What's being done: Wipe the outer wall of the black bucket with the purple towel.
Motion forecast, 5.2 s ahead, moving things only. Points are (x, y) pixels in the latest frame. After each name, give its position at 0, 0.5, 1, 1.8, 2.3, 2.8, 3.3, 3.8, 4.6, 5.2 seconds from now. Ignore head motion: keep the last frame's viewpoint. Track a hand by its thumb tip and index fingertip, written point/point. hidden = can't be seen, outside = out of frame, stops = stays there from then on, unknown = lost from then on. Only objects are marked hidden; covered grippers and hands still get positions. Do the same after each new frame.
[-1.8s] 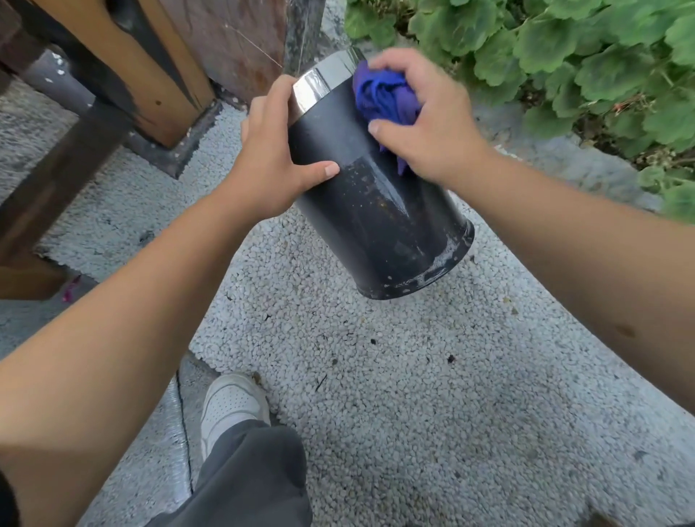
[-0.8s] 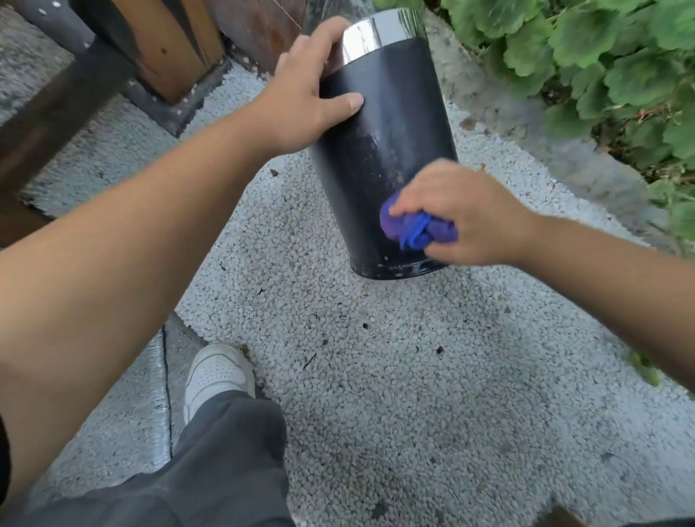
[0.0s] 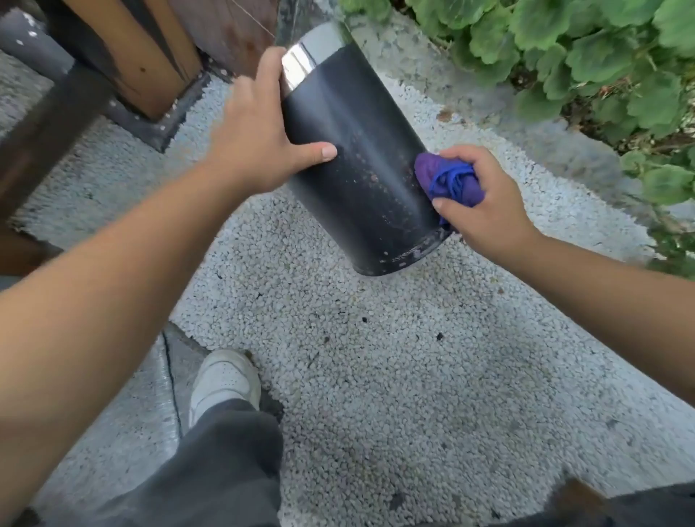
black bucket with chrome rim: (362, 158) (353, 154) (359, 152) (356, 157) (351, 150) (348, 149) (353, 146) (355, 142) (350, 156) (340, 181)
purple towel: (447, 180) (443, 168) (418, 202) (458, 185) (445, 190) (396, 224) (358, 276) (369, 260) (452, 181) (429, 191)
left hand: (335, 149)/(291, 65) (334, 133)/(259, 55) (339, 136)/(257, 59) (322, 148)/(311, 93) (306, 146)/(271, 117) (293, 148)/(258, 121) (301, 147)/(271, 117) (308, 150)/(270, 119) (309, 143)/(279, 102) (291, 206)/(272, 110)
right hand: (436, 201)/(440, 157) (432, 185)/(445, 149) (403, 230)/(418, 192) (440, 203)/(460, 164) (427, 204)/(457, 175) (390, 246)/(408, 213) (366, 295)/(361, 258) (377, 260)/(368, 230) (446, 176)/(464, 172) (415, 197)/(427, 173)

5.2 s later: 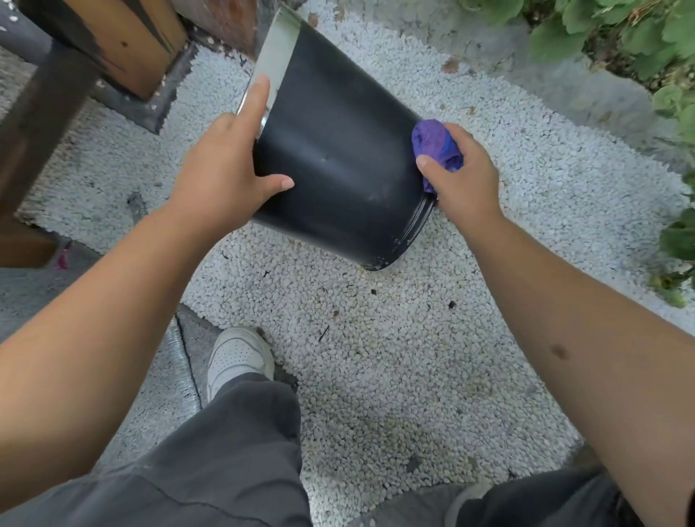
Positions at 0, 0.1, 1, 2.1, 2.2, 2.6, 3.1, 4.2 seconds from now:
black bucket with chrome rim: (337, 147) (340, 146) (331, 124) (364, 126) (364, 124) (355, 123) (355, 123) (359, 97)
purple towel: (435, 150) (433, 165) (435, 186) (361, 281) (358, 267) (452, 205) (468, 155) (449, 183)
left hand: (288, 178)/(256, 72) (290, 176)/(263, 68) (284, 80)/(267, 35) (332, 60)/(305, 6) (331, 62)/outside (310, 157)/(274, 111) (326, 88)/(265, 63) (298, 122)/(263, 96)
right hand: (420, 158)/(433, 131) (423, 173)/(441, 144) (427, 186)/(449, 157) (354, 282)/(368, 257) (349, 273)/(364, 244) (448, 203)/(477, 187) (463, 144)/(469, 142) (446, 185)/(471, 166)

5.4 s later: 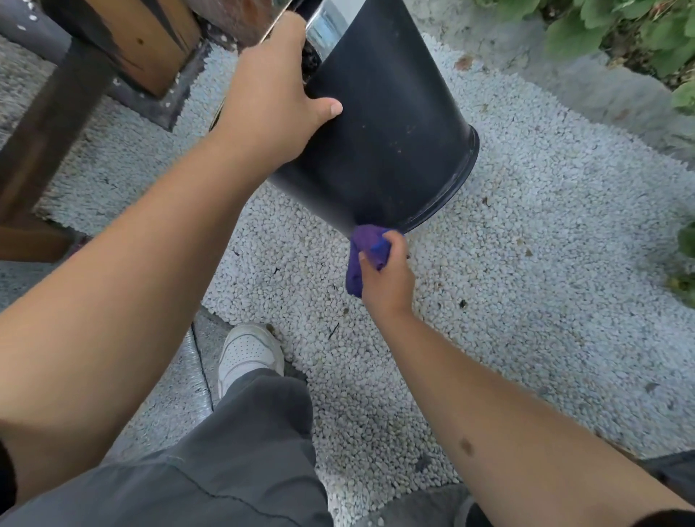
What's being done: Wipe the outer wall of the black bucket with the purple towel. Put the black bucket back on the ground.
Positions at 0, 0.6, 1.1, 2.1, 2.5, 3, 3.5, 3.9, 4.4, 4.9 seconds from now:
black bucket with chrome rim: (367, 120) (361, 107) (350, 131) (370, 130) (366, 106) (380, 102) (394, 103) (423, 117) (438, 129) (370, 9)
purple towel: (366, 255) (490, 177) (453, 172) (343, 266) (405, 254) (461, 191) (391, 278) (512, 219) (521, 232) (516, 6)
left hand: (335, 94)/(294, 59) (302, 131)/(279, 123) (302, 124)/(256, 111) (359, 110)/(306, 100) (366, 30)/(334, 31) outside/(319, 13) (404, 33)/(349, 66) (507, 228)/(491, 204) (331, 74)/(349, 77) (278, 53)/(278, 37)
right hand: (364, 254)/(374, 241) (469, 180)/(504, 163) (445, 177)/(462, 160) (343, 277)/(350, 258) (410, 237)/(410, 223) (448, 187)/(471, 169) (399, 274)/(399, 266) (542, 175)/(515, 196) (526, 185)/(525, 209) outside

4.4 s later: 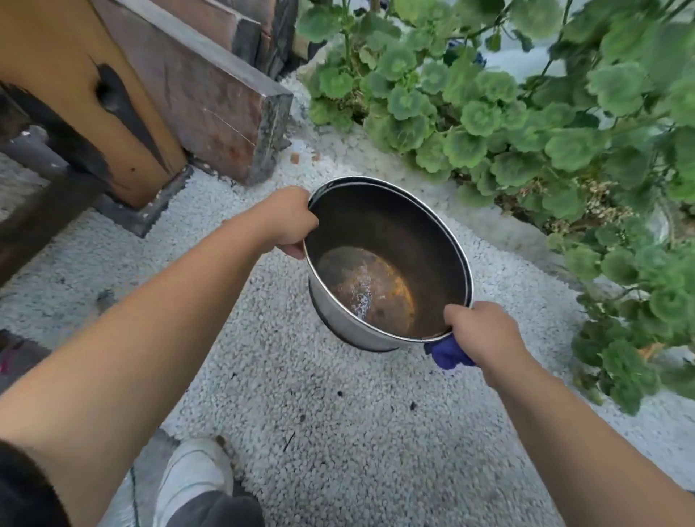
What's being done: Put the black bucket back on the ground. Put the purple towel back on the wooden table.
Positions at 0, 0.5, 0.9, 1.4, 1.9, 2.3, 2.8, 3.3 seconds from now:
black bucket with chrome rim: (382, 266) (330, 181) (324, 180) (334, 166) stops
purple towel: (450, 352) (431, 191) (420, 182) (411, 272) (389, 282) (366, 288) (393, 255) hidden
left hand: (300, 222)/(314, 225) (258, 204)/(258, 190) (265, 166)/(246, 183) (389, 219)/(433, 241) (366, 250)/(395, 256) (360, 259)/(372, 252) (329, 244)/(331, 225) unknown
right hand: (449, 315)/(451, 332) (416, 153)/(422, 164) (424, 140)/(419, 168) (429, 263)/(428, 213) (415, 304)/(418, 291) (406, 317)/(384, 260) (454, 245)/(458, 201) unknown

